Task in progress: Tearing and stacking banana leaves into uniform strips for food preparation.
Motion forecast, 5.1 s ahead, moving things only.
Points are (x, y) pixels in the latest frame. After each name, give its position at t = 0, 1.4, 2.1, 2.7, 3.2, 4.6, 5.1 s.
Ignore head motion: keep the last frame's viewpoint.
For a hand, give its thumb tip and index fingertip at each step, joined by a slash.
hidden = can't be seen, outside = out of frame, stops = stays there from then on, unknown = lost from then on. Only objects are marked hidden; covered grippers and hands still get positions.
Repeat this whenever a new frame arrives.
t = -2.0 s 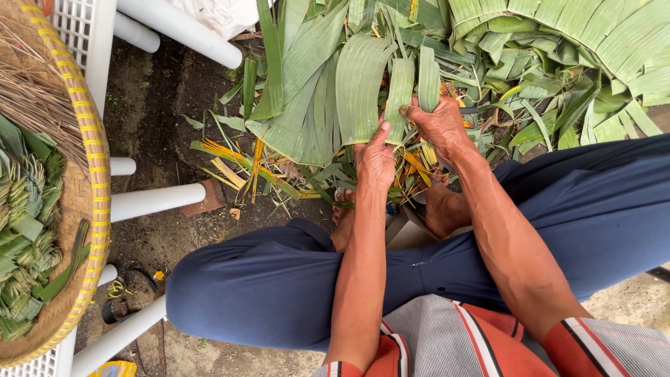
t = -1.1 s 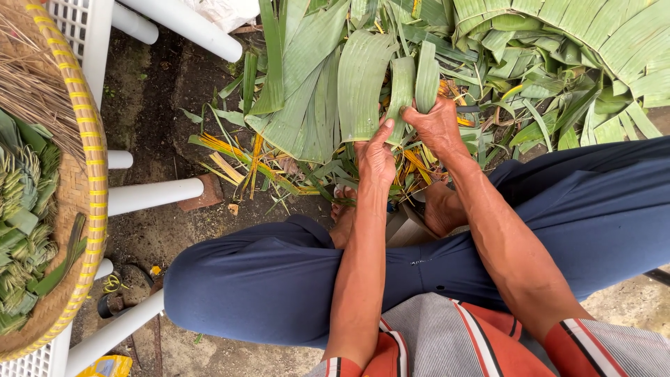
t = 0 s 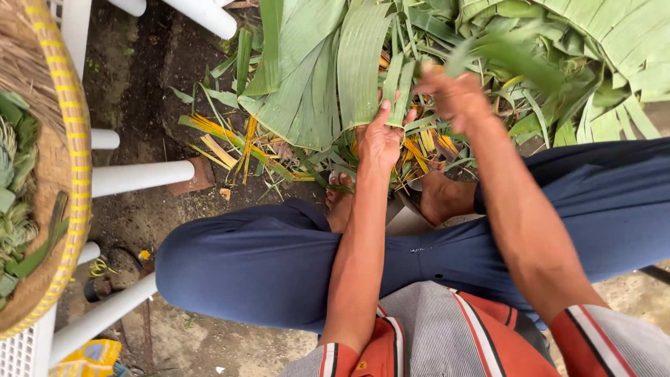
large split banana leaf: (356, 65) (359, 66) (360, 69) (369, 66) (374, 65) (328, 65) (343, 61)
bunch of banana leaf strips: (492, 52) (443, 67) (429, 65) (438, 57) (438, 56) hidden (411, 58)
left hand: (385, 99)/(383, 93) (366, 101)/(387, 103) (387, 101)/(398, 99) (373, 97)/(376, 105) (375, 96)/(380, 96) (327, 103)/(330, 102) (339, 94)/(352, 100)
right hand: (428, 79)/(436, 87) (414, 76)/(421, 84) (409, 87)/(414, 90) (411, 91)/(419, 83) (412, 92)/(421, 90) unknown

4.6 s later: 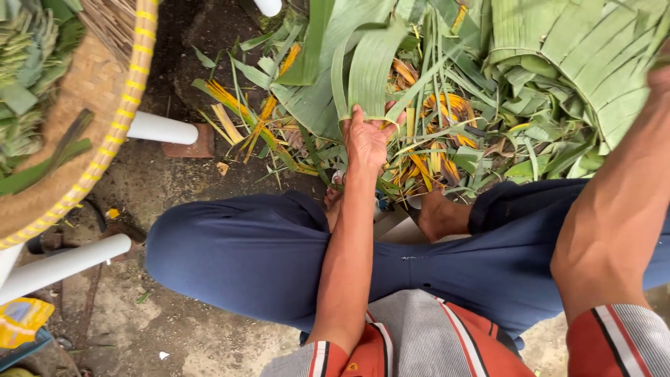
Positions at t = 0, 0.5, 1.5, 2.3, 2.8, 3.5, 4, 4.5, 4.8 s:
large split banana leaf: (366, 69) (382, 69) (404, 70) (409, 75) (403, 73) (362, 78) (380, 79) (383, 76) (391, 74)
bunch of banana leaf strips: hidden (445, 81) (468, 79) (462, 83) (468, 78) (568, 72) (455, 100) (495, 86) (450, 84)
left hand: (356, 104)/(358, 104) (371, 98)/(380, 107) (418, 105)/(418, 112) (416, 112)/(414, 116) (419, 114)/(414, 120) (381, 110)/(379, 114) (395, 107)/(390, 121) (403, 112)/(394, 118) (417, 106)/(411, 108)

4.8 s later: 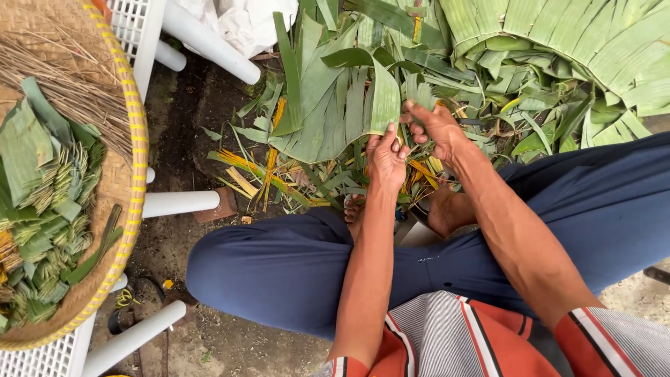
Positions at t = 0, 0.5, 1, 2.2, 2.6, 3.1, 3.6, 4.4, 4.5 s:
large split banana leaf: (361, 101) (372, 101) (373, 97) (330, 113) (337, 111) stops
bunch of banana leaf strips: (421, 92) (428, 89) (428, 89) hidden (573, 62) (440, 86) (455, 78) (439, 85) (438, 85)
left hand: (393, 121)/(389, 124) (391, 124)/(391, 131) (393, 122)/(392, 131) (379, 130)/(381, 135) (382, 130)/(383, 136) (387, 121)/(391, 133) (393, 126)/(397, 132) stops
right hand: (411, 111)/(412, 108) (404, 121)/(410, 112) (408, 122)/(411, 110) (492, 18)/(526, 11) (483, 69)/(477, 74) (419, 99)/(430, 97) (434, 110)/(441, 103) (408, 117)/(419, 107) (406, 117)/(420, 107)

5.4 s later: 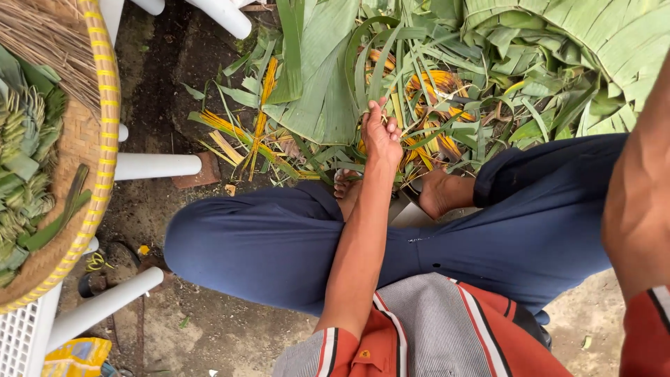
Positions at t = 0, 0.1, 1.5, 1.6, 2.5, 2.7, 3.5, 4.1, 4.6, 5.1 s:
large split banana leaf: (327, 84) (327, 86) (359, 68) (359, 67) (359, 70) (358, 67) (362, 68) (358, 69) (347, 67) (335, 76)
bunch of banana leaf strips: hidden hidden (450, 49) (437, 56) (439, 56) (441, 57) (444, 55) (446, 56) (507, 27) (591, 22)
left hand: (369, 102)/(381, 99) (373, 100)/(386, 96) (401, 95)/(417, 90) (401, 93)/(412, 100) (386, 101)/(389, 105) (385, 100)/(388, 102) (389, 102)/(388, 103) (388, 102)/(385, 94) (373, 100)/(371, 93) (359, 102)/(356, 98)

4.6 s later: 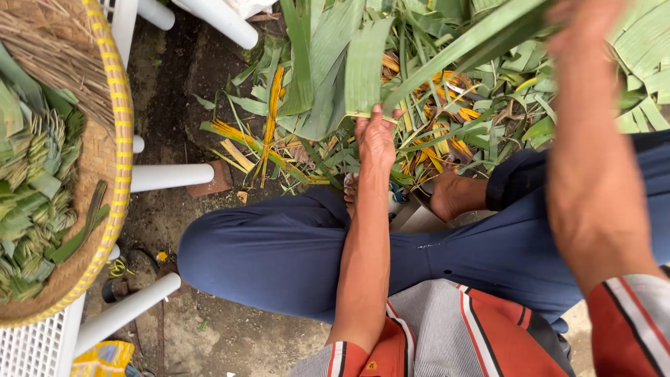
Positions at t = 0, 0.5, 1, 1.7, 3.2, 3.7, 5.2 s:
large split banana leaf: (351, 73) (339, 82) (355, 72) (359, 76) (374, 72) (376, 80) (349, 78)
bunch of banana leaf strips: (513, 29) (601, 22) (430, 62) (476, 36) (418, 73) (433, 69) hidden
left hand: (377, 105)/(375, 99) (363, 108)/(360, 104) (363, 104)/(373, 101) (364, 109)/(383, 119) (376, 101)/(379, 102) (383, 103)/(387, 106) (362, 102)/(363, 106)
right hand: outside (530, 23)/(519, 37) (401, 91)/(411, 90) (465, 47)/(468, 50) (400, 106)/(413, 103) (406, 99)/(417, 98) (638, 1)/(605, 12)

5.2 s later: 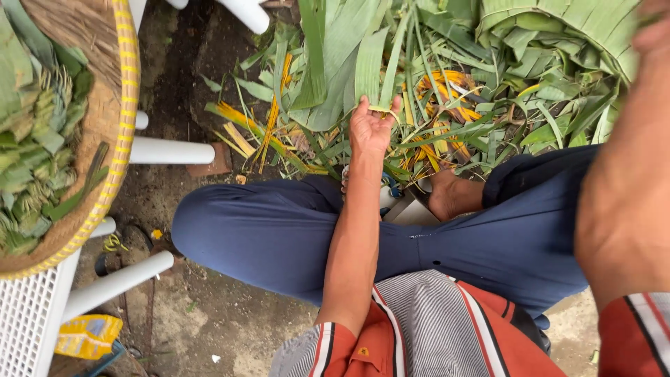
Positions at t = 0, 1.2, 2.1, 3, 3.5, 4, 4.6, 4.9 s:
large split banana leaf: (351, 68) (383, 66) (379, 66) (379, 61) (355, 60) (358, 65) (361, 68) (364, 68)
bunch of banana leaf strips: hidden (538, 22) (445, 55) (451, 44) (667, 0) (441, 57) (474, 40) (437, 60)
left hand: (363, 92)/(364, 97) (396, 97)/(400, 103) (398, 94)/(403, 99) (401, 95)/(413, 89) (376, 87)/(392, 81) (379, 84)/(398, 101) (391, 97)/(409, 105) (398, 96)/(411, 111)
right hand: outside/(613, 4) (521, 25)/(518, 31) (415, 88)/(425, 82) (424, 72)/(429, 70) (655, 4)/outside (416, 79)/(427, 81) (443, 75)/(477, 58) (411, 83)/(444, 83)

